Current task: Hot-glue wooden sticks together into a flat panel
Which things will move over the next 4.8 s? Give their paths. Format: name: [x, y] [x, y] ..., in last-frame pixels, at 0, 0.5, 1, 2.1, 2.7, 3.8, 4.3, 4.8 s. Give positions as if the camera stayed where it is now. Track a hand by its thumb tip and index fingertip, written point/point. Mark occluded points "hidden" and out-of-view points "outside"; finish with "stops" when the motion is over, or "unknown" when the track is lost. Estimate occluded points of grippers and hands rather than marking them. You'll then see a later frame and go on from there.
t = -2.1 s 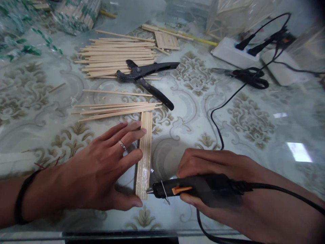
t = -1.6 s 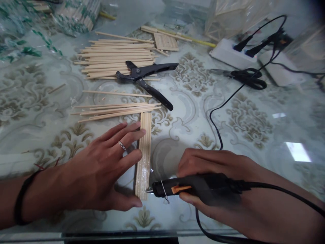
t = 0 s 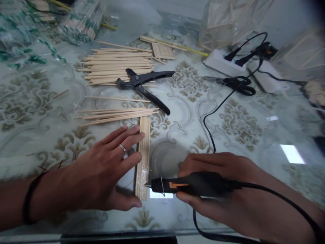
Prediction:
black hot glue gun with orange trigger: [192, 184] [193, 192] [193, 184] [191, 178] [191, 177] [191, 173] [191, 171] [191, 169]
right hand: [174, 191]/[190, 196] [180, 199]/[197, 204] [179, 188]/[190, 196] [174, 181]/[187, 186] [176, 179]/[187, 184] [176, 176]/[187, 183] [176, 173]/[185, 178] [177, 172]/[183, 176]

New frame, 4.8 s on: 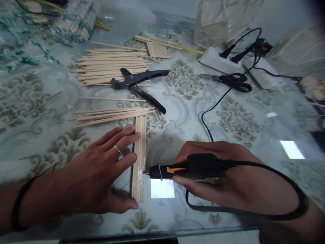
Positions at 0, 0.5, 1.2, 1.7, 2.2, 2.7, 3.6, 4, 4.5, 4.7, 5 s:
black hot glue gun with orange trigger: [186, 168] [186, 167] [186, 161] [183, 180] [182, 175] [183, 166] [184, 156] [184, 150] [189, 158] [183, 162] [184, 160]
right hand: [172, 171]/[179, 176] [172, 170]/[179, 173] [171, 163]/[180, 169] [172, 189]/[179, 189] [169, 181]/[179, 181] [170, 171]/[178, 173] [169, 162]/[177, 162] [169, 156]/[179, 158] [170, 165]/[177, 166] [168, 166]/[175, 168] [170, 164]/[175, 168]

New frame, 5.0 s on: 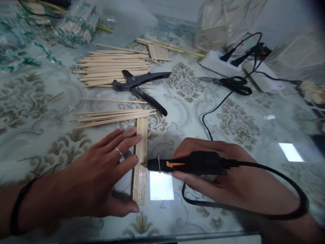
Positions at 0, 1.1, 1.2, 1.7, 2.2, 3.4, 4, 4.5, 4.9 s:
black hot glue gun with orange trigger: [186, 163] [189, 162] [189, 161] [188, 172] [190, 165] [191, 169] [192, 179] [190, 175] [188, 164]
right hand: [172, 166]/[177, 171] [173, 163]/[176, 170] [174, 161]/[177, 168] [173, 174]/[179, 181] [176, 169]/[179, 173] [184, 172]/[175, 173] [183, 177]/[182, 186] [175, 177]/[182, 185] [175, 167]/[176, 173]

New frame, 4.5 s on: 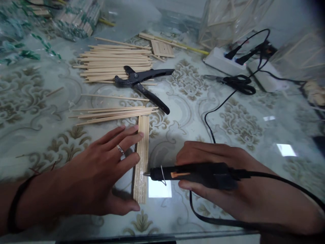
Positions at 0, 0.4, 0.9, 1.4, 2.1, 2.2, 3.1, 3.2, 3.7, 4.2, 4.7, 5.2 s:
black hot glue gun with orange trigger: [193, 174] [191, 163] [190, 157] [190, 154] [190, 148] [190, 148] [190, 164] [191, 168] [192, 179] [193, 167] [196, 175] [197, 201]
left hand: [135, 200]/[134, 164] [134, 197]/[134, 164] [135, 200]/[135, 164] [135, 200]/[134, 165] [134, 201]/[133, 166] [134, 202]/[134, 166] [135, 198]/[134, 167] [135, 198]/[134, 167] [135, 200]/[135, 165] [134, 199]/[134, 165] [136, 198]/[139, 161] [135, 197]/[143, 157]
right hand: [177, 176]/[184, 184] [177, 166]/[178, 172] [175, 161]/[180, 165] [174, 156]/[180, 161] [175, 152]/[181, 156] [176, 149]/[180, 154] [180, 168]/[185, 175] [178, 169]/[183, 178] [181, 181]/[182, 189] [178, 170]/[182, 175] [175, 178]/[190, 186] [183, 204]/[188, 208]

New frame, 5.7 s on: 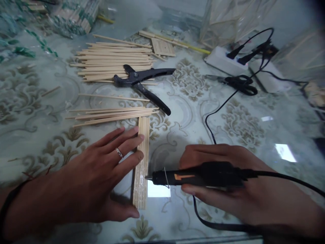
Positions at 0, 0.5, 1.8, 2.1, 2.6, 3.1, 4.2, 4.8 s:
black hot glue gun with orange trigger: [196, 176] [195, 163] [193, 145] [192, 142] [191, 137] [192, 139] [193, 161] [195, 177]
left hand: [136, 201]/[142, 159] [134, 202]/[141, 163] [130, 197]/[140, 166] [128, 196]/[138, 167] [125, 194]/[134, 167] [126, 194]/[135, 166] [123, 193]/[136, 167] [129, 196]/[139, 166]
right hand: [176, 180]/[190, 187] [179, 164]/[187, 169] [179, 146]/[186, 154] [179, 143]/[186, 152] [177, 139]/[187, 150] [179, 140]/[188, 148] [179, 164]/[188, 169] [183, 179]/[191, 186]

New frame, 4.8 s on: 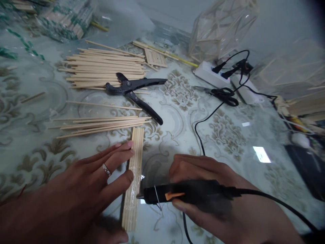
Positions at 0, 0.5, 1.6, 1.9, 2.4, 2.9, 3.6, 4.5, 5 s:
black hot glue gun with orange trigger: [187, 193] [184, 192] [186, 179] [187, 170] [186, 158] [184, 150] [183, 143] [184, 141] [186, 148]
left hand: [118, 215]/[130, 181] [120, 216]/[135, 175] [120, 211]/[137, 176] [120, 211]/[136, 177] [131, 225]/[132, 182] [121, 212]/[130, 184] [123, 212]/[133, 182] [121, 210]/[137, 177] [125, 215]/[136, 177]
right hand: [175, 195]/[183, 204] [169, 195]/[176, 205] [167, 181]/[176, 188] [169, 172]/[178, 180] [171, 160]/[177, 168] [169, 151]/[175, 159] [169, 147]/[169, 148] [171, 143]/[174, 150] [169, 152]/[178, 161]

